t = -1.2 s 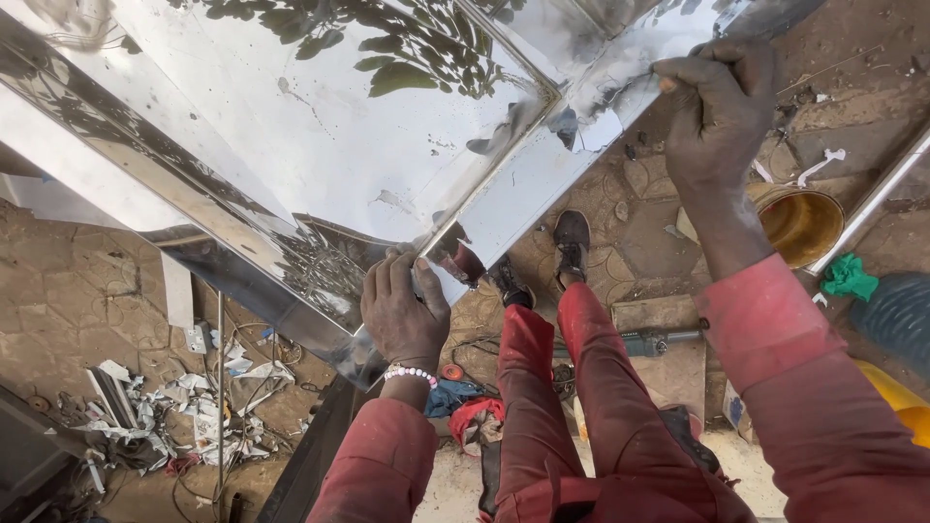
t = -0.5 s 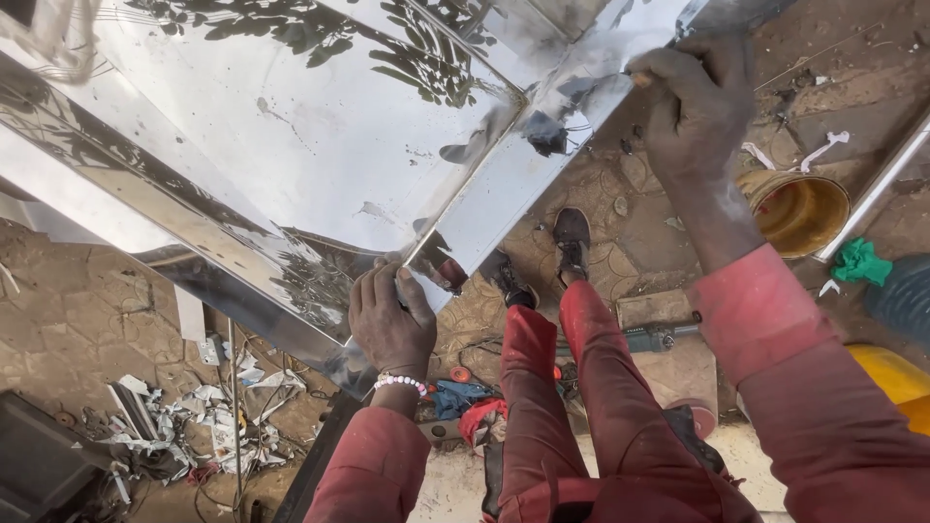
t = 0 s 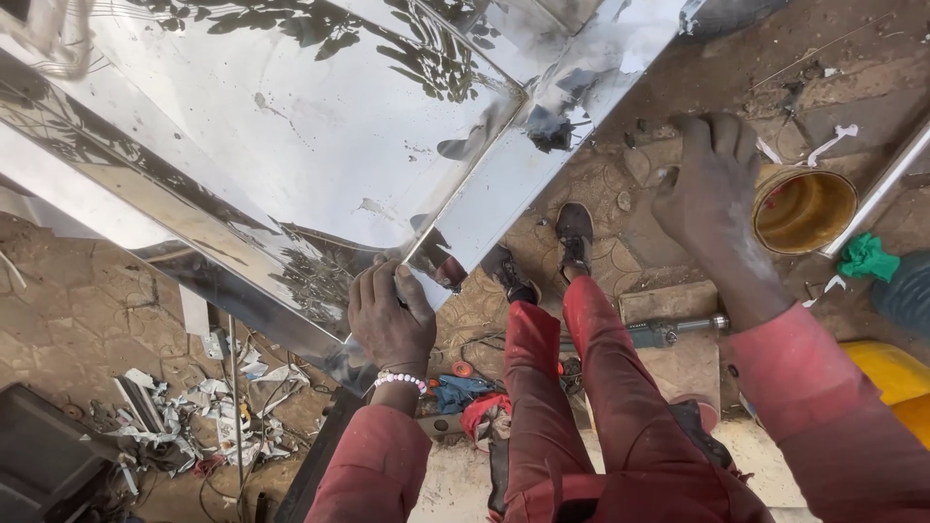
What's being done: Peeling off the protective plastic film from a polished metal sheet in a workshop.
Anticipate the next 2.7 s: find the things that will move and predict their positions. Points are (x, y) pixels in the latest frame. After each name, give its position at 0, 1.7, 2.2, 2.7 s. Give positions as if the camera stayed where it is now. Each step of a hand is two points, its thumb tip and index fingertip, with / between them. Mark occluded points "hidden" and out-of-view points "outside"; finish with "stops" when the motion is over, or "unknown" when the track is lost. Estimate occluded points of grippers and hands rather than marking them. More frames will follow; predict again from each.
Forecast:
left hand: (402, 273)/(398, 268) (398, 273)/(400, 276) (402, 273)/(404, 261) (372, 278)/(363, 267)

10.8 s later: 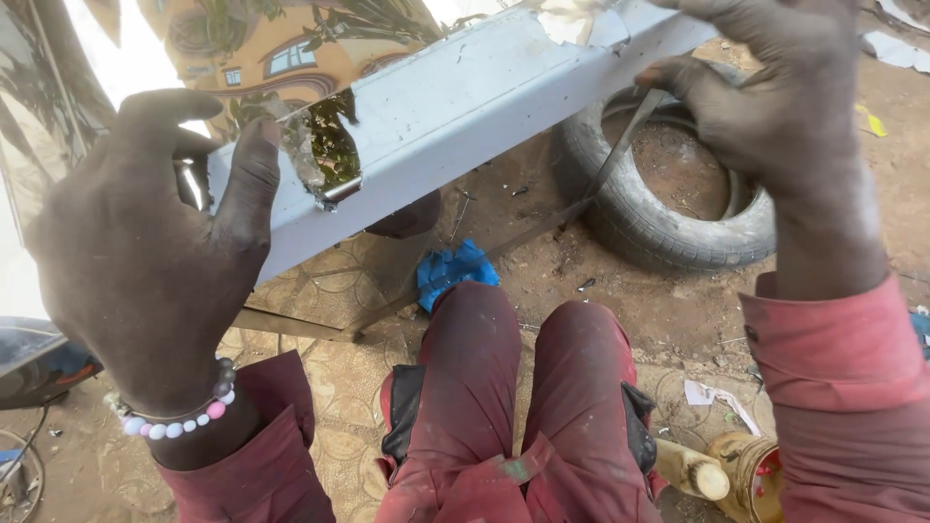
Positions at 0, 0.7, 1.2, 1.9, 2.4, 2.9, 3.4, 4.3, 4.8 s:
left hand: (270, 115)/(213, 107) (265, 113)/(207, 116) (262, 122)/(207, 118) (259, 120)/(206, 125) (245, 107)/(196, 126) (232, 102)/(190, 124) (240, 105)/(191, 127) (229, 98)/(181, 123) (219, 105)/(176, 130)
right hand: (638, 58)/outside (622, 51)/(629, 58) (607, 33)/(617, 32) (622, 81)/(617, 80) (585, 48)/(582, 108) (594, 62)/(602, 102) (599, 66)/(589, 113) (603, 57)/(584, 93) (588, 70)/(590, 99)

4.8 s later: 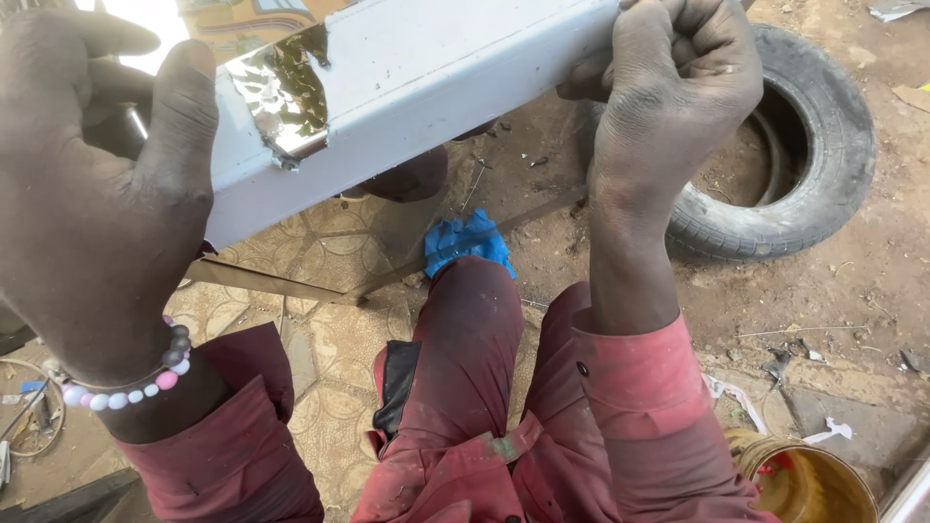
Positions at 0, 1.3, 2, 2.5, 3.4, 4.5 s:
right hand: (635, 16)/(634, 53) (640, 6)/(620, 57) (641, 9)/(625, 47) outside/(628, 38) (653, 30)/(654, 71) (648, 22)/(654, 45)

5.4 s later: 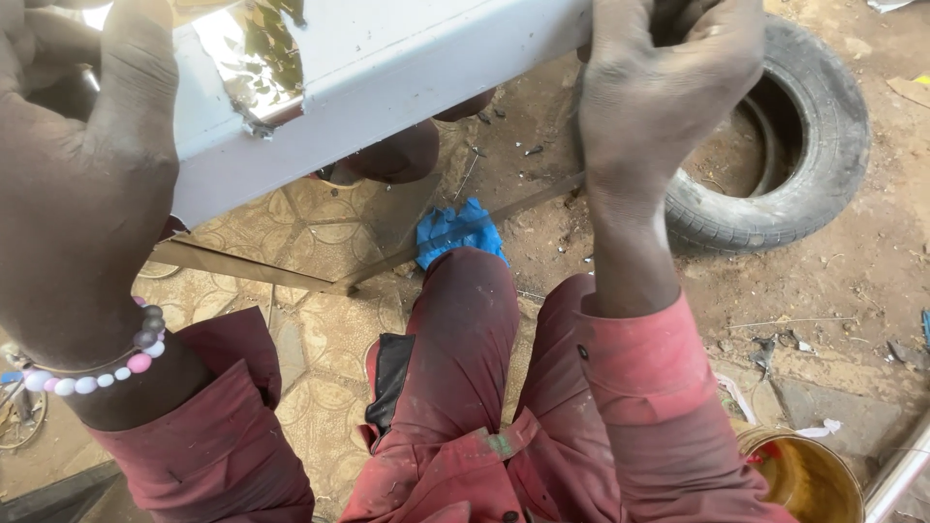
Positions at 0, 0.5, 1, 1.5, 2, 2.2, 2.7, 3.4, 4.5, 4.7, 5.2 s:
strip of white protective film: hidden hidden hidden hidden hidden hidden outside (601, 30) (612, 31) (614, 29) (605, 40)
left hand: outside/(122, 79) (164, 1)/(123, 73) (169, 7)/(121, 60) (167, 13)/(129, 76) (168, 18)/(128, 79) (157, 13)/(119, 48) (149, 13)/(111, 39) (135, 9)/(109, 29) outside/(90, 110) (105, 1)/(111, 30) outside/(115, 28)
right hand: outside/(669, 51) outside/(605, 27) outside/(625, 39) outside/(619, 47) outside/(601, 39) outside/(615, 47) (642, 8)/(593, 59) (613, 41)/(614, 85) (614, 25)/(616, 70) (610, 16)/(620, 69) (607, 55)/(623, 83)

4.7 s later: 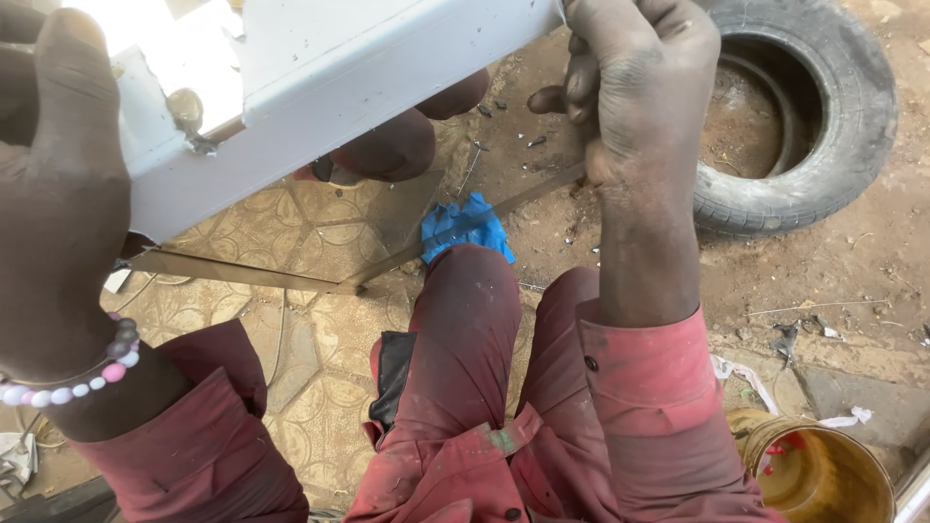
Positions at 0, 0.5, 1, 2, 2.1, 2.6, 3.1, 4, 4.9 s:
strip of white protective film: (561, 12) (557, 24) (556, 23) hidden hidden (331, 295) stops
scrap of white protective film: hidden hidden hidden hidden hidden (547, 11) (594, 3) (540, 24) (518, 106)
left hand: (56, 19)/(71, 48) (50, 15)/(74, 46) (64, 23)/(75, 49) (64, 18)/(58, 31) (71, 19)/(62, 35) (64, 14)/(51, 33) (66, 8)/(50, 32) outside/(56, 35) outside/(59, 47)
right hand: outside/(582, 53) (571, 38)/(589, 68) (571, 17)/(550, 61) (558, 102)/(604, 58) (539, 61)/(601, 11) (551, 25)/(548, 39) (554, 43)/(587, 20) (537, 21)/(537, 10) (566, 62)/(535, 78)

